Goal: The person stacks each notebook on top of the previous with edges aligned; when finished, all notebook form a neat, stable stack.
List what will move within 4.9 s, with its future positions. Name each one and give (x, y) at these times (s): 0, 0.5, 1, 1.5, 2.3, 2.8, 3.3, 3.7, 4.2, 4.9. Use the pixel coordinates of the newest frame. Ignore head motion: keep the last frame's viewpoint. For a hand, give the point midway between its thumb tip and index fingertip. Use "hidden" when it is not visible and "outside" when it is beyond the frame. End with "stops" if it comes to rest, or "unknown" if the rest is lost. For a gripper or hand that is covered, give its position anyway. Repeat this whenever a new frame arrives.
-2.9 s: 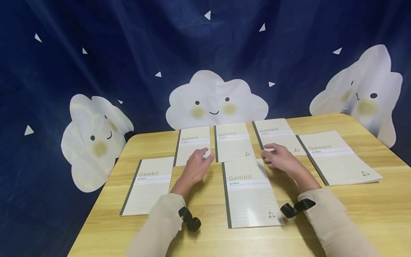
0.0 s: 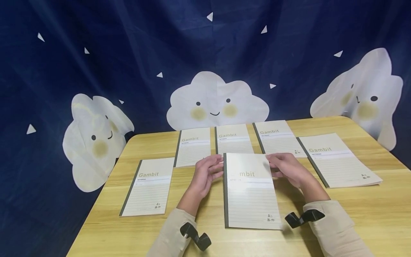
cream Gambit notebook: (250, 191) (247, 187) (242, 183) (240, 173) (239, 162) (237, 147) (236, 144) stops
left hand: (218, 159) (216, 160) (212, 161) (215, 162) (215, 160) (215, 153) (216, 149) (216, 148) (219, 148) (222, 149)
right hand: (266, 157) (264, 156) (261, 161) (258, 165) (257, 160) (254, 150) (252, 146) (250, 145) (248, 147) (249, 153)

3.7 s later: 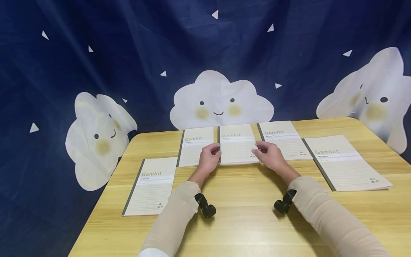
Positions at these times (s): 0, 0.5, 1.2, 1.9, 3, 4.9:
left hand: (220, 149) (223, 148) (225, 149) (228, 146) (299, 160) (324, 164)
right hand: (254, 146) (252, 148) (253, 154) (261, 147) (337, 144) unknown

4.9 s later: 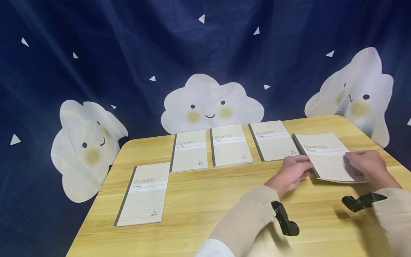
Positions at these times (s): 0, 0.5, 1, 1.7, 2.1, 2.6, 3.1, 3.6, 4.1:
cream Gambit notebook: (329, 157) (317, 152) (298, 147) (266, 144) (249, 143) (235, 141) (231, 142) stops
left hand: (314, 162) (301, 160) (282, 159) (249, 155) (230, 152) (218, 150) (215, 151) (215, 155) (214, 159)

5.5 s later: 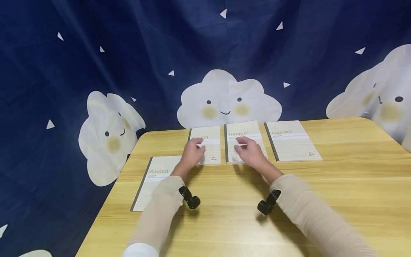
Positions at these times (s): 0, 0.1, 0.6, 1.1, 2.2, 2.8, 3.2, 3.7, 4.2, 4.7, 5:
cream Gambit notebook: (157, 182) (157, 182) (157, 182) (157, 182) (160, 183) (162, 180) (167, 176) (177, 171) (190, 165) (205, 162) (214, 158)
left hand: (202, 143) (195, 144) (167, 154) (153, 159) (149, 165) (146, 166) (149, 163) (158, 159) (168, 156) (183, 155) (192, 153)
right hand: (235, 143) (230, 145) (202, 161) (190, 165) (181, 167) (178, 167) (182, 163) (195, 157) (208, 152) (223, 149) (230, 150)

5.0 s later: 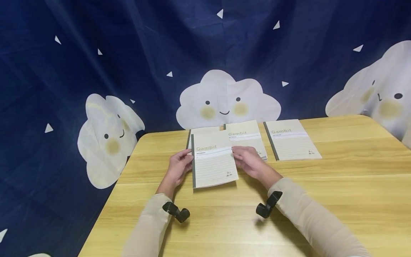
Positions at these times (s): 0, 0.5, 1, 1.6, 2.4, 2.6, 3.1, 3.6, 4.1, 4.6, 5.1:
cream Gambit notebook: (213, 158) (227, 152) (238, 145) (244, 142) stops
cream Gambit notebook: (202, 131) (202, 131) (202, 131) (202, 131) (202, 131) (202, 131) (202, 131) (202, 131) (202, 131) (213, 144) (218, 143)
left hand: (191, 154) (206, 150) (215, 146) (225, 147) (229, 144) (229, 144) (228, 144) (211, 141) (195, 141) (188, 143) (187, 143)
right hand: (230, 150) (243, 147) (255, 142) (260, 140) (260, 144) (260, 145) (259, 140) (246, 135) (230, 137) (219, 140) (213, 138)

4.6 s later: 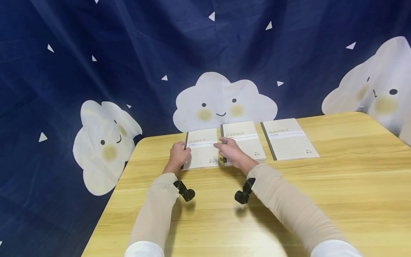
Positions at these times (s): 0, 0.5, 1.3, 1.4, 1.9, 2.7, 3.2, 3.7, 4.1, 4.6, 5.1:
cream Gambit notebook: (201, 148) (201, 148) (200, 148) (200, 148) (197, 150) (195, 151) (193, 151) (193, 149) (195, 148) (201, 146) (213, 143)
left hand: (186, 146) (184, 146) (183, 146) (182, 146) (179, 147) (178, 148) (176, 147) (174, 148) (176, 149) (183, 149) (194, 146)

